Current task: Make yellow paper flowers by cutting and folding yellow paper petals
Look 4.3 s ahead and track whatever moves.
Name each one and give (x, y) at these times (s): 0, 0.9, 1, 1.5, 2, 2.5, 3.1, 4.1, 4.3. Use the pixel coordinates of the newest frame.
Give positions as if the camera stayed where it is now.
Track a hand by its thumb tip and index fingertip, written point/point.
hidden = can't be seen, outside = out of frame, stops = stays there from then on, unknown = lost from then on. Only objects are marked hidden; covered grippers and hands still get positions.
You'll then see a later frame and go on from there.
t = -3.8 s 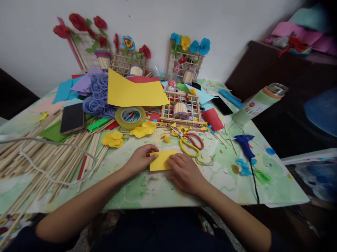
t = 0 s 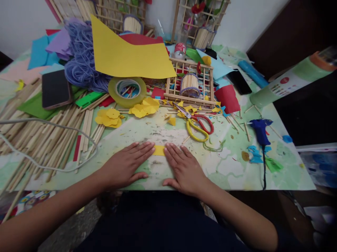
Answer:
small yellow paper piece: (159, 150) (163, 151) (163, 152) (160, 148) (158, 147) (159, 147) (159, 147) (159, 142) (160, 142)
left hand: (148, 176)/(156, 151) (157, 158)/(163, 154) (157, 160)/(162, 154) (158, 170)/(161, 158) (157, 169)/(160, 159) (158, 168)/(159, 158) (158, 167)/(161, 157) (155, 154)/(156, 152) (155, 154)/(156, 151)
right hand: (161, 185)/(164, 150) (175, 163)/(169, 159) (174, 163)/(169, 162) (166, 148)/(169, 152) (164, 143)/(166, 146) (164, 143)/(166, 144) (164, 143)/(166, 141) (163, 154)/(161, 149) (163, 151)/(164, 151)

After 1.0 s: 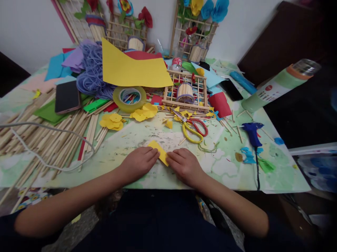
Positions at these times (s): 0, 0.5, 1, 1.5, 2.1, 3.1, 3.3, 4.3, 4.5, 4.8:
small yellow paper piece: (160, 152) (157, 149) (156, 147) (157, 148) (157, 148) (157, 143) stops
left hand: (155, 159)/(160, 155) (155, 169)/(159, 158) (154, 168)/(157, 159) (155, 167)/(156, 158) (155, 166)/(158, 157) (153, 154)/(154, 153) (153, 154)/(154, 152) (153, 159)/(155, 154) stops
right hand: (170, 162)/(166, 161) (163, 148)/(166, 152) (162, 144)/(163, 147) (161, 144)/(164, 146) (161, 144)/(164, 142) (161, 154)/(158, 149) (160, 151)/(161, 152) (160, 144)/(162, 144) (161, 143)/(162, 145) (163, 142)/(162, 145)

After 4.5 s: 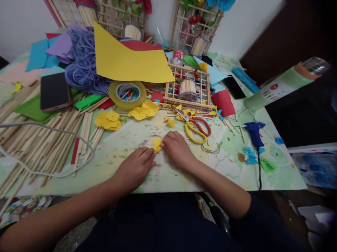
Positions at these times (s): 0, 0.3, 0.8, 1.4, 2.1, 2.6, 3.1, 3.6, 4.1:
right hand: (162, 144)/(164, 145) (165, 142)/(164, 146) (161, 152)/(161, 152) (161, 147)/(163, 150) (163, 151)/(164, 152) (161, 146)/(164, 146) (162, 145)/(164, 145) (162, 145)/(165, 145) (167, 143)/(168, 145)

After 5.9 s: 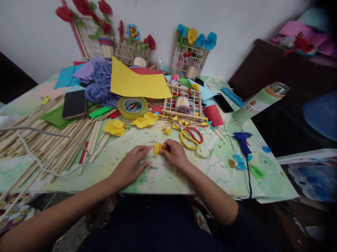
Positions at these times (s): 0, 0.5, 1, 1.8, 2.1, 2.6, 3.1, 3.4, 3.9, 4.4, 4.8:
small yellow paper piece: (157, 148) (161, 147) (160, 149) (158, 152) (158, 151) (162, 147) (162, 143) (167, 133) (173, 136) (155, 123) (152, 121)
left hand: (150, 162)/(154, 148) (155, 151)/(154, 151) (154, 159)/(154, 157) (152, 162)/(153, 159) (154, 166)/(156, 157) (157, 155)/(153, 157) (162, 147)/(162, 145) (168, 139)/(166, 144) (170, 139)/(170, 143) (157, 129)/(153, 128) (154, 126)/(151, 127)
right hand: (161, 151)/(164, 150) (162, 151)/(165, 144) (159, 154)/(161, 155) (159, 148)/(162, 148) (159, 147)/(163, 148) (167, 144)/(164, 142) (163, 144)/(164, 145) (175, 132)/(174, 130) (172, 136)/(175, 141) (186, 137)/(188, 130) (188, 137)/(191, 128)

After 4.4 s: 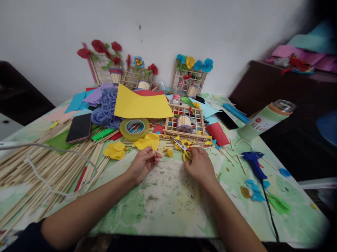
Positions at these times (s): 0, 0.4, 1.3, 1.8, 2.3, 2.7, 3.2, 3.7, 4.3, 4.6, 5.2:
small yellow paper piece: (155, 146) (152, 144) (152, 145) (155, 149) (155, 149) (155, 150) (155, 151) (155, 151) (153, 152) (151, 154) (150, 156)
scissors with yellow and red handles: (186, 150) (186, 152) (172, 167) (172, 168) stops
left hand: (157, 152)/(153, 152) (153, 150)/(151, 151) (156, 153)/(155, 152) (158, 156)/(158, 154) (158, 156)/(158, 155) (158, 156)/(157, 157) (157, 157)/(156, 158) (156, 157)/(154, 159) (155, 158)/(153, 161) stops
right hand: (189, 160)/(191, 151) (191, 160)/(193, 150) (169, 179)/(169, 158) (166, 182)/(167, 160) (165, 182)/(166, 162) (166, 183)/(167, 165) (166, 182)/(168, 166) (166, 182)/(168, 169) (167, 181)/(168, 170) (167, 181)/(167, 169) (168, 178)/(169, 168)

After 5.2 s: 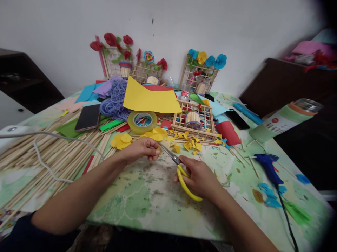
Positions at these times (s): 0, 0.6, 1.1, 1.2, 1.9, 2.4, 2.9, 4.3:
small yellow paper piece: (159, 149) (167, 151) (168, 152) (171, 154) (174, 160) stops
scissors with yellow and red handles: (181, 167) (198, 145) (197, 144) (203, 150) stops
left hand: (162, 153)/(159, 156) (169, 152)/(168, 149) (171, 156)/(167, 151) (173, 160)/(169, 153) (174, 161)/(171, 157) (174, 161)/(169, 150) (177, 163)/(172, 149) (172, 162)/(172, 148)
right hand: (177, 173)/(177, 164) (198, 151)/(200, 146) (192, 153)/(192, 151) (179, 156)/(181, 159) (179, 160)/(177, 162) (176, 162)/(179, 163) (177, 163)/(178, 168) (182, 158)/(181, 160)

